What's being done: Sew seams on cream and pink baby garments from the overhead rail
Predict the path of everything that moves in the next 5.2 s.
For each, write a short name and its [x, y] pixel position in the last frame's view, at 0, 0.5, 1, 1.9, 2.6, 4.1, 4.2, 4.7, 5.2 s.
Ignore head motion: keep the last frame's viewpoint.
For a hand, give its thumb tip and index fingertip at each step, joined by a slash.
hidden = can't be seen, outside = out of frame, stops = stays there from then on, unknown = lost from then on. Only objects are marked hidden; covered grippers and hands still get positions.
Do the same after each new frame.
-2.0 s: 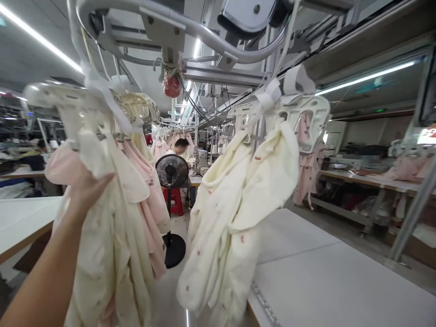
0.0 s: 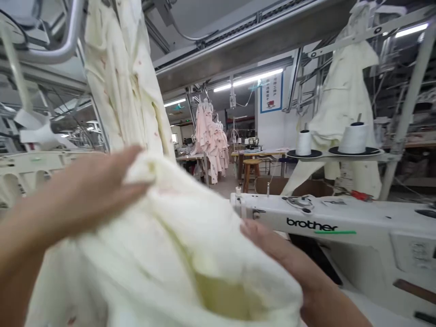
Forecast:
cream baby garment: [184, 259] [236, 306] [243, 309] [238, 296] [241, 305] [243, 306] [241, 305] [241, 302] [240, 294]
left hand: [151, 192]/[143, 172] [244, 273]/[247, 280] [242, 287]/[253, 294] [238, 264]/[238, 266] [237, 252]/[239, 253] [236, 244]/[238, 244] stops
right hand: [232, 231]/[214, 237] [249, 280]/[249, 296] [247, 273]/[254, 283] [245, 267]/[240, 273] [252, 257]/[252, 259] [255, 253]/[252, 259] [254, 252]/[251, 259] [251, 252]/[251, 254] [252, 247]/[251, 253]

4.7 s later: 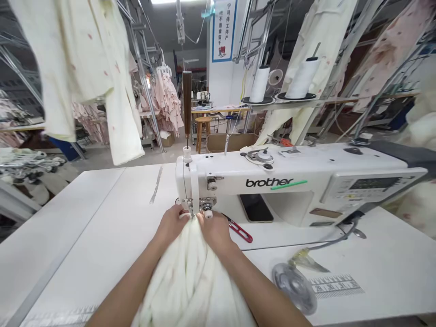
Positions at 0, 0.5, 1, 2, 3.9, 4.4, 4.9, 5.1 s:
cream baby garment: [193, 277] [191, 272] [193, 270] outside hidden hidden hidden hidden
left hand: [186, 215]/[188, 215] [186, 214]/[189, 213] [185, 215]/[187, 217] [116, 295]/[117, 296] unknown
right hand: [203, 216]/[202, 218] [203, 213]/[202, 218] [207, 211]/[203, 217] [168, 270]/[175, 271] unknown

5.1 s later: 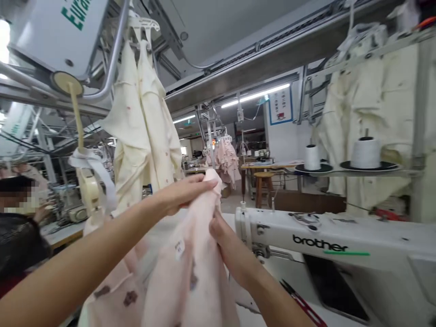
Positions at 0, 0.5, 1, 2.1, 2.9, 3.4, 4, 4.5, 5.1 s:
pink bear-print baby garment: [187, 263] [214, 255] [222, 259] [230, 264] [232, 249] [245, 258] outside outside outside
left hand: [217, 179]/[215, 187] [216, 199]/[215, 192] [214, 195]/[213, 197] unknown
right hand: [212, 214]/[198, 197] [225, 228]/[220, 216] [232, 199]/[231, 209] [285, 204]/[280, 210] [313, 180]/[284, 168] [274, 301]/[243, 261] outside/[296, 320] outside [248, 316]/outside

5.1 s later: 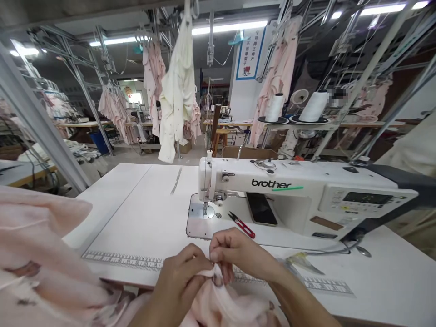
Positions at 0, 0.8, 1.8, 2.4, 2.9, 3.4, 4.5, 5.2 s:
pink bear-print baby garment: [218, 302] [205, 284] [207, 261] [208, 259] [206, 251] [206, 245] [206, 256] [206, 259]
left hand: [198, 269]/[212, 273] [196, 247]/[196, 232] [201, 212]/[203, 215] [203, 209]/[204, 212] [203, 209]/[203, 212] [202, 209]/[202, 211] stops
right hand: [207, 261]/[213, 264] [212, 249]/[205, 257] [212, 214]/[214, 218] [213, 211]/[215, 216] [214, 212]/[215, 216] [214, 210]/[212, 213] stops

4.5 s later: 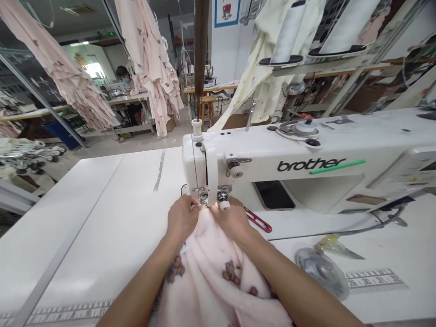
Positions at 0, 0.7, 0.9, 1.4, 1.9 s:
pink bear-print baby garment: [211, 272] [211, 275] [209, 271] [209, 268] [208, 263]

